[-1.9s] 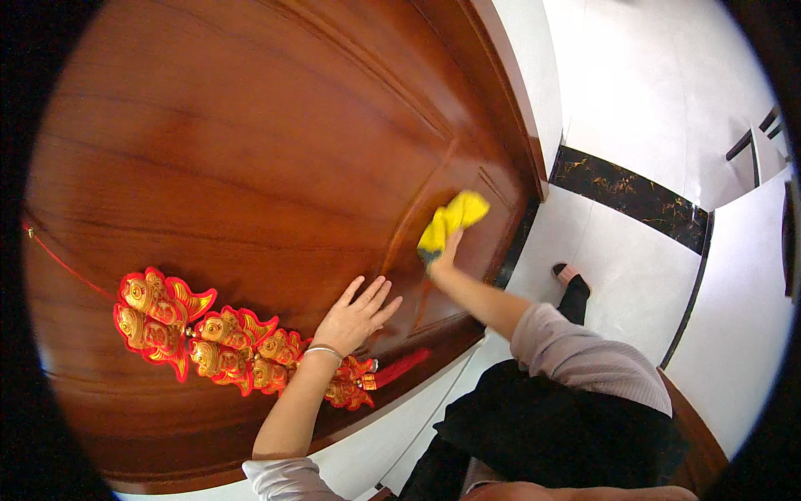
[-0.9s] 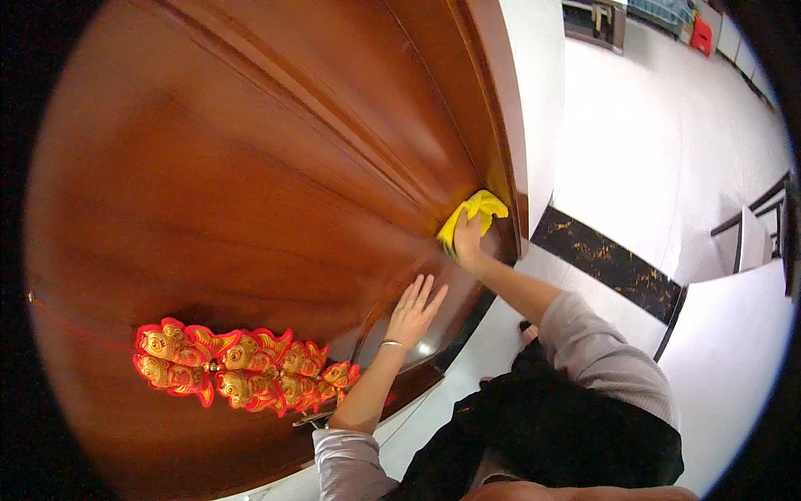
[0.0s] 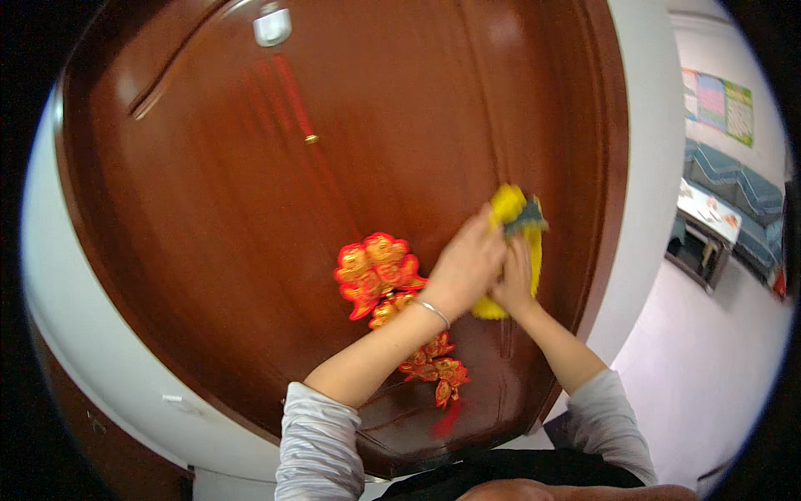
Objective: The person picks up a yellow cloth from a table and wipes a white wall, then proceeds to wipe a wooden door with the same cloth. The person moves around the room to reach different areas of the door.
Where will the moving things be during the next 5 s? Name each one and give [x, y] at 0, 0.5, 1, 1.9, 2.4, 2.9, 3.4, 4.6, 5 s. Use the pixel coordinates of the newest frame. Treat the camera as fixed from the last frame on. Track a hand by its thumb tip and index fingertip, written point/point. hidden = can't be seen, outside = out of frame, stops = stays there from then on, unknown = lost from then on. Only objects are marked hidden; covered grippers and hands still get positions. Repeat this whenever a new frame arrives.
yellow and gray cleaning cloth: [518, 238] [496, 134] [239, 223] [130, 291] [268, 418] [203, 368] [316, 454] [340, 427] [314, 422]
left hand: [491, 267]/[492, 241] [475, 140]/[470, 127] [210, 245]/[204, 225] [139, 305]/[119, 280] [285, 435]/[271, 419] [211, 389]/[197, 363] [320, 455]/[305, 445] [342, 436]/[328, 428] [318, 428]/[311, 428]
right hand: [485, 270]/[491, 241] [513, 160]/[504, 123] [251, 234]/[228, 218] [136, 302]/[121, 270] [280, 428]/[264, 415] [223, 386]/[207, 359] [326, 458]/[309, 448] [357, 425]/[341, 419] [328, 427]/[312, 419]

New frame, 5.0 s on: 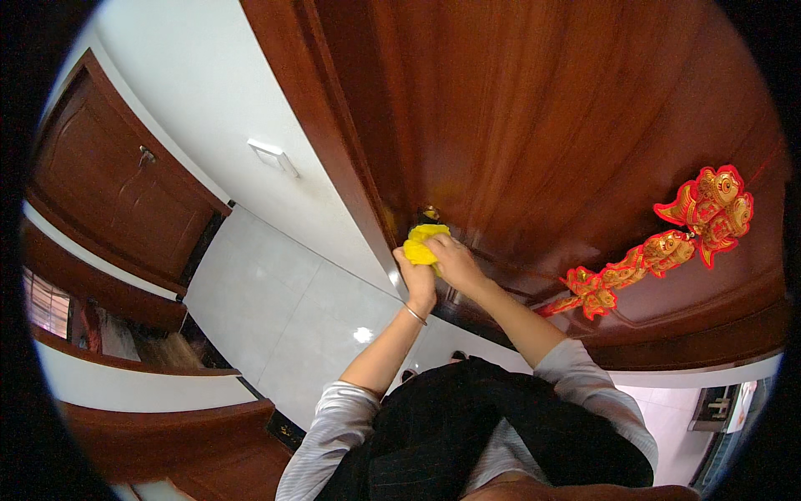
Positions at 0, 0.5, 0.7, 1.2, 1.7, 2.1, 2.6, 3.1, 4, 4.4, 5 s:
yellow and gray cleaning cloth: [424, 243] [402, 205] [308, 95] [379, 235] [385, 253] [387, 260] [406, 289] [405, 289] [355, 121] outside outside
left hand: [423, 251]/[415, 247] [382, 232]/[380, 193] [325, 159]/[296, 84] [382, 252]/[364, 227] [385, 264]/[367, 246] [391, 269]/[366, 244] [414, 287]/[399, 273] [410, 286]/[401, 276] [360, 135]/[319, 86] unknown
right hand: [435, 258]/[426, 240] [448, 220]/[430, 191] [349, 139]/[339, 86] [379, 258]/[381, 235] [391, 278]/[394, 261] [392, 280]/[396, 262] [419, 289]/[418, 287] [415, 282]/[426, 278] [374, 164]/[369, 131] outside [363, 50]/[362, 11]

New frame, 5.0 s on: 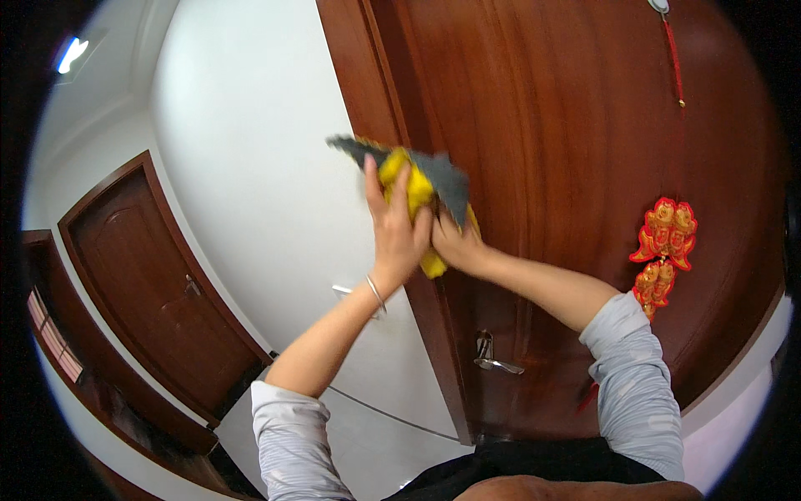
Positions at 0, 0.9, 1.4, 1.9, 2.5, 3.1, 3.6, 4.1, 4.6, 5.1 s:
yellow and gray cleaning cloth: [416, 188] [381, 111] [359, 6] outside [383, 93] [418, 275] [389, 175] [434, 321] [374, 166] [397, 226]
left hand: [411, 204]/[397, 168] [367, 100]/[347, 66] outside outside [365, 80]/[342, 49] [427, 276]/[386, 249] [403, 175]/[371, 142] [447, 324]/[417, 302] [376, 165]/[351, 128] [401, 234]/[380, 200]
right hand: [420, 225]/[418, 199] [387, 113]/[386, 86] outside outside [384, 95]/[379, 71] [415, 292]/[422, 251] [404, 197]/[408, 159] [435, 342]/[438, 316] [379, 191]/[379, 150] [402, 257]/[405, 214]

